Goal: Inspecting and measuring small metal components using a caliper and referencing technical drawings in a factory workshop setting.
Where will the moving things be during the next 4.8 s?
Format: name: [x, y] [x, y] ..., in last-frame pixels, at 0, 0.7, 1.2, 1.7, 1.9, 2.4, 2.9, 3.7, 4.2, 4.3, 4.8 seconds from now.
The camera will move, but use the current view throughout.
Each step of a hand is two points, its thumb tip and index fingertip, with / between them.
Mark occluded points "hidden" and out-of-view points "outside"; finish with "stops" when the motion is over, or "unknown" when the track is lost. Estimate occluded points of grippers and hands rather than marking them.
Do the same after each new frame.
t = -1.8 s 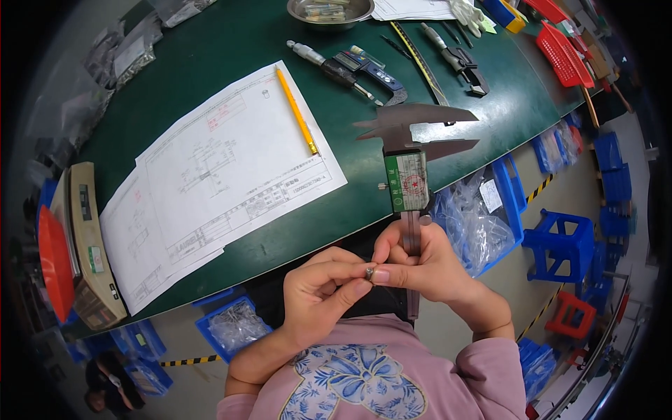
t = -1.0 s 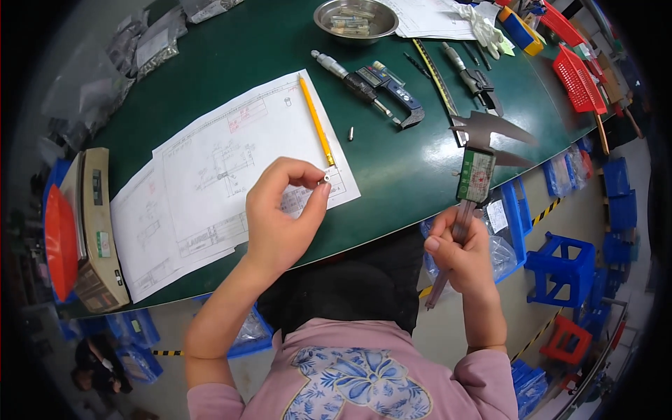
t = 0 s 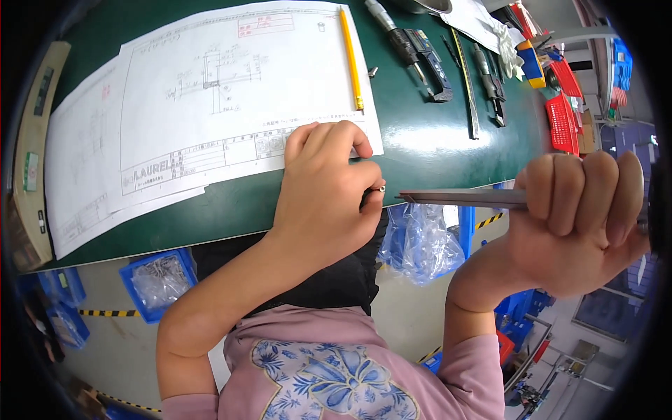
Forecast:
digital caliper: [620, 205] [612, 189] [613, 196] [614, 200] [614, 199] [614, 195] [616, 200] [614, 196] [625, 222] [624, 218] [622, 216]
right hand: [647, 229]/[612, 244] [636, 222]/[591, 215] [640, 240]/[591, 230] [636, 256]/[585, 234] unknown

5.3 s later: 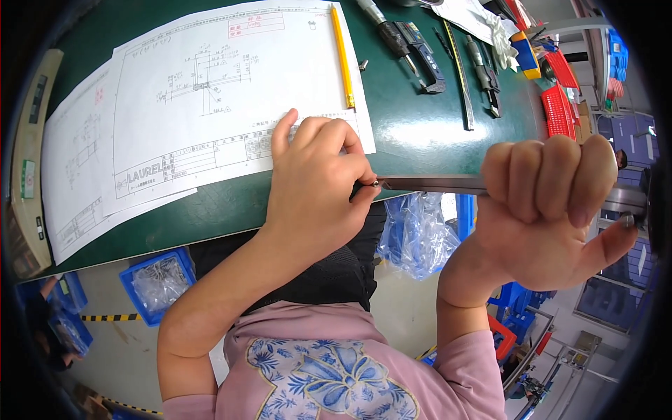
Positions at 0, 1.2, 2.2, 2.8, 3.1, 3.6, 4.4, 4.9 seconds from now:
digital caliper: [617, 196] [609, 188] [607, 190] [600, 185] [620, 192] [572, 108] [462, 9] [462, 14]
small metal component: [376, 183] [376, 183] [375, 182] [374, 185] [373, 179] [372, 169] [355, 179] [344, 186]
left hand: [363, 187]/[358, 189] [364, 188]/[358, 190] [365, 188]/[358, 191] [364, 190]/[357, 193] [363, 188]/[356, 190] [368, 177]/[371, 169] [361, 84]/[373, 77] [351, 193]/[345, 179]
right hand: [637, 235]/[583, 216] [634, 261]/[573, 229] [632, 275]/[569, 227] [627, 262]/[559, 218] unknown

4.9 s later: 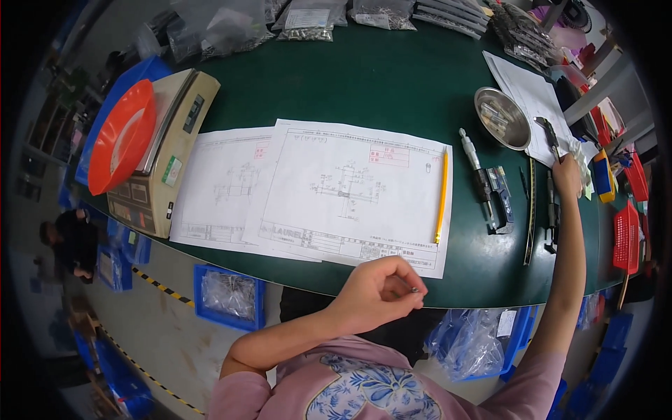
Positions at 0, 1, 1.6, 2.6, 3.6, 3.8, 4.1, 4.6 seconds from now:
small metal component: [414, 291] [341, 279] [387, 294] [320, 269] hidden hidden hidden [261, 237]
left hand: [416, 296]/[416, 287] [331, 284]/[333, 269] [384, 302]/[391, 288] [319, 267]/[325, 261] [253, 237]/[255, 230] [252, 237]/[253, 228] [256, 238]/[257, 229] [257, 241]/[256, 231]
right hand: [560, 161]/[563, 162] [484, 214]/[483, 204] [401, 301]/[407, 297] [534, 238]/[535, 232] [507, 256]/[519, 258] [545, 251]/[560, 253] [545, 245]/[557, 248] [519, 257]/[537, 250]

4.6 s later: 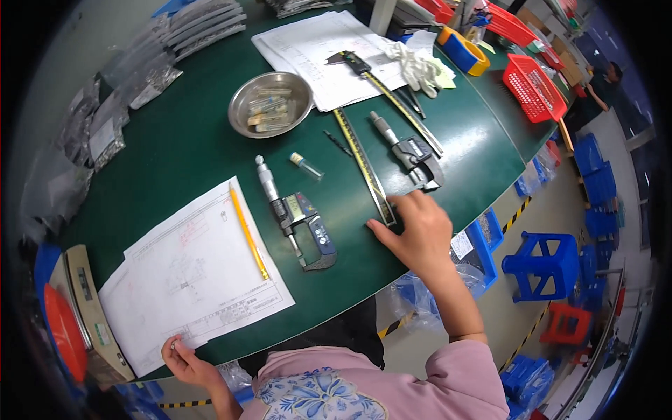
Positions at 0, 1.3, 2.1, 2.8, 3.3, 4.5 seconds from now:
small metal component: [175, 340] [202, 339] hidden hidden hidden hidden
blue digital micrometer: [293, 214] [337, 215] [325, 216] stops
left hand: [174, 346]/[170, 339] [205, 340]/[203, 336] unknown
right hand: [386, 214]/[404, 192] [340, 224]/[345, 191] [292, 251]/[299, 253] [291, 353]/[300, 346] [449, 415]/[446, 412] [577, 328]/[578, 322]

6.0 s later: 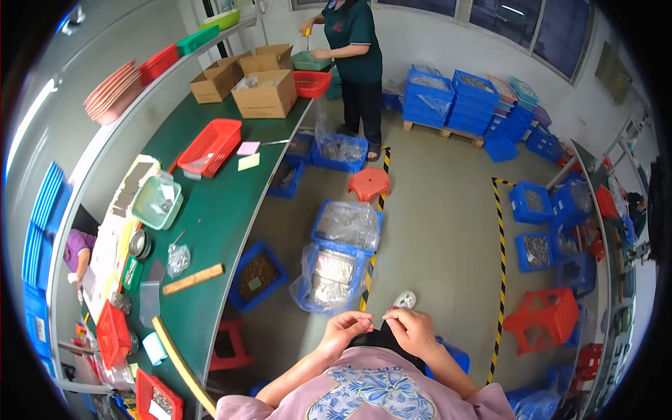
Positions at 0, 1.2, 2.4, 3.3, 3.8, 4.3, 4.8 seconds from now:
small metal component: [371, 320] hidden [400, 45] hidden hidden hidden hidden
thin metal pin gauges: [382, 318] [441, 115] [400, 42] [341, 38] [315, 39] [279, 49] [270, 53]
left hand: [364, 320]/[369, 315] [436, 119]/[437, 118] [400, 46]/[397, 44] [345, 50]/[345, 50] [312, 59]/[308, 63] [305, 90]/[306, 93] [298, 89]/[299, 90]
right hand: [389, 320]/[389, 318] [445, 117]/[444, 115] [401, 41]/[401, 42] [362, 36]/[361, 37] [314, 38]/[314, 39] [277, 47]/[278, 49] [269, 52]/[269, 53]

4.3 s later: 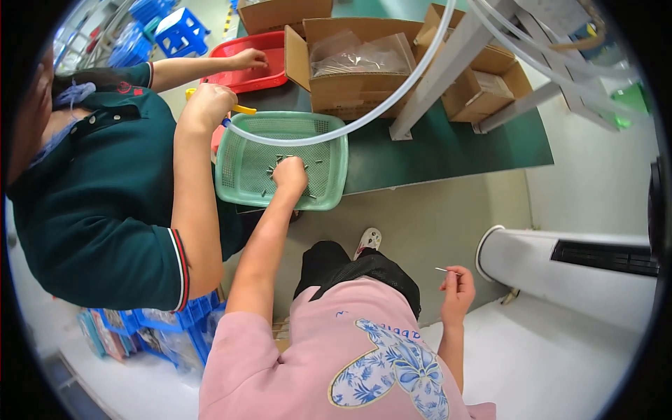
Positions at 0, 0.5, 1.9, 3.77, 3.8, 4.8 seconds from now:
thin metal pin gauges: [444, 270] [457, 238] [428, 238] [457, 219] [457, 220] [432, 212]
left hand: [304, 171]/[300, 168] [316, 162]/[311, 161] [407, 249]/[403, 246] [278, 162]/[279, 159] [278, 162]/[279, 158] [407, 219]/[404, 214]
right hand: [450, 271]/[447, 270] [462, 241]/[460, 239] [435, 234]/[439, 233] [465, 221]/[463, 221] [465, 222]/[463, 221] [437, 212]/[438, 211]

